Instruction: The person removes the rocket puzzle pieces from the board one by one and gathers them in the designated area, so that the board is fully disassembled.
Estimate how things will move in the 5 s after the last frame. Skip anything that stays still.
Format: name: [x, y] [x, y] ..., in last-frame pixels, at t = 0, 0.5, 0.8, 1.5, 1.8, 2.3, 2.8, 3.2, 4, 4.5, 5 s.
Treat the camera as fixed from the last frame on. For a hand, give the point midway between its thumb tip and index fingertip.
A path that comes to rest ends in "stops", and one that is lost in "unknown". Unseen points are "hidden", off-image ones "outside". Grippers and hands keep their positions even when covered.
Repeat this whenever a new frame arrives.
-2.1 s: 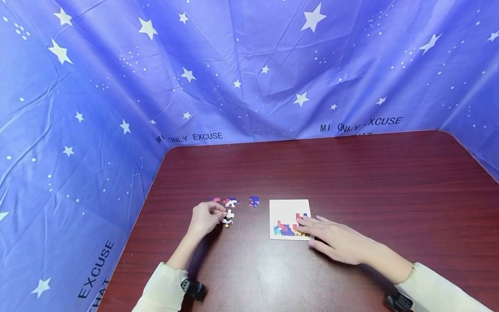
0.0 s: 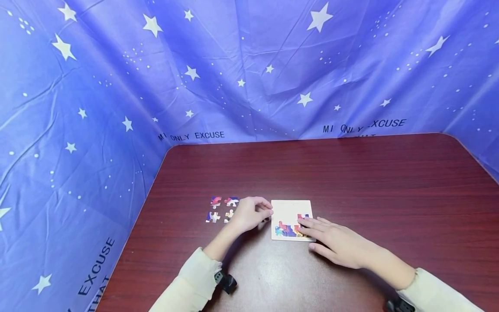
left hand: [276, 212] [285, 211] [292, 214] [304, 214] [306, 216] [307, 215] [306, 215] stops
right hand: [308, 239] [307, 242] [306, 250] stops

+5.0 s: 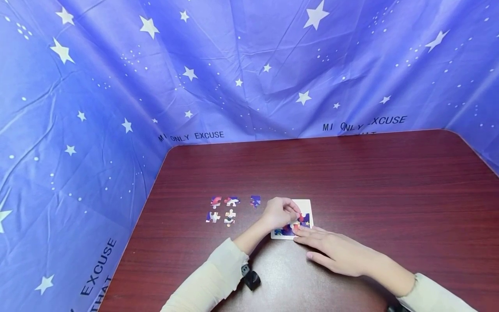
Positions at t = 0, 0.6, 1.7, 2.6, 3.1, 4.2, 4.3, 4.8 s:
red and purple puzzle piece with a white tab: [303, 218] [301, 218] [264, 218] [254, 217] [253, 217] hidden hidden hidden
left hand: [303, 217] [301, 215] [265, 215] [254, 213] [253, 213] [270, 218] [276, 222] [284, 228]

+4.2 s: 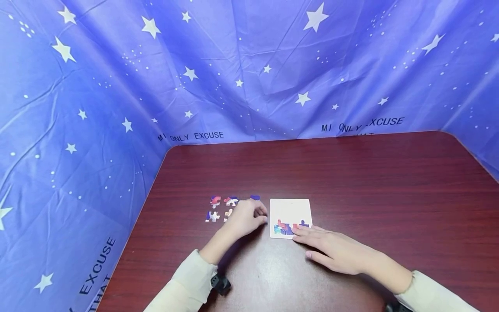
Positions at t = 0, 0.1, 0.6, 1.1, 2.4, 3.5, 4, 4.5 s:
turquoise, red and blue corner puzzle piece: [279, 228] [279, 228] [279, 227] [279, 226] [284, 227] [278, 226] [268, 223] [257, 220]
left hand: [270, 217] [275, 221] [283, 227] [283, 227] [289, 223] [279, 222] [267, 220] [255, 218]

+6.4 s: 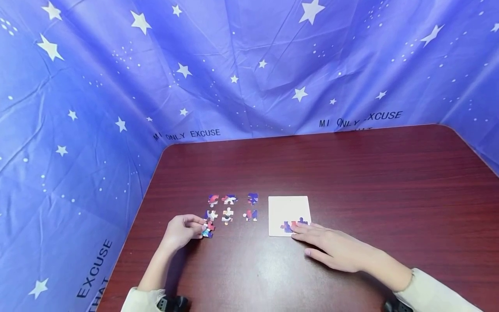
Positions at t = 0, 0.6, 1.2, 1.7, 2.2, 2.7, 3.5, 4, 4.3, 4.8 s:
left hand: [207, 229] [202, 229] [203, 230] [204, 230] [204, 230] [204, 230] [233, 222] [283, 226] [290, 226] [291, 228]

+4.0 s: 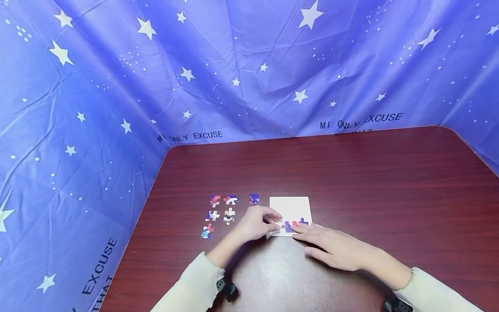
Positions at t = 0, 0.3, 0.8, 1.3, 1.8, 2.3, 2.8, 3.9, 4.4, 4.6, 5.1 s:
right hand: [303, 245] [303, 244] [303, 243] [309, 235] [309, 218] [305, 214] stops

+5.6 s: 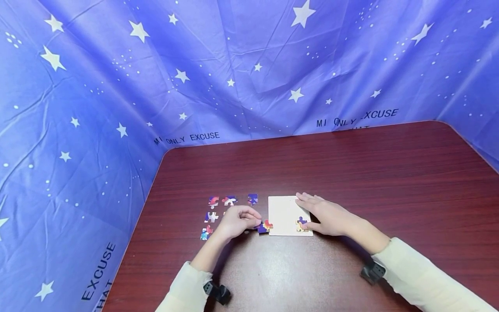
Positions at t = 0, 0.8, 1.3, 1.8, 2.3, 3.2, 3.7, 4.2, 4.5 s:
purple, red and orange edge puzzle piece: [265, 227] [245, 235] [232, 237] [226, 234] stops
left hand: [264, 222] [246, 231] [230, 230] [225, 226] [224, 226] [259, 219] [297, 218] [303, 225] [303, 226]

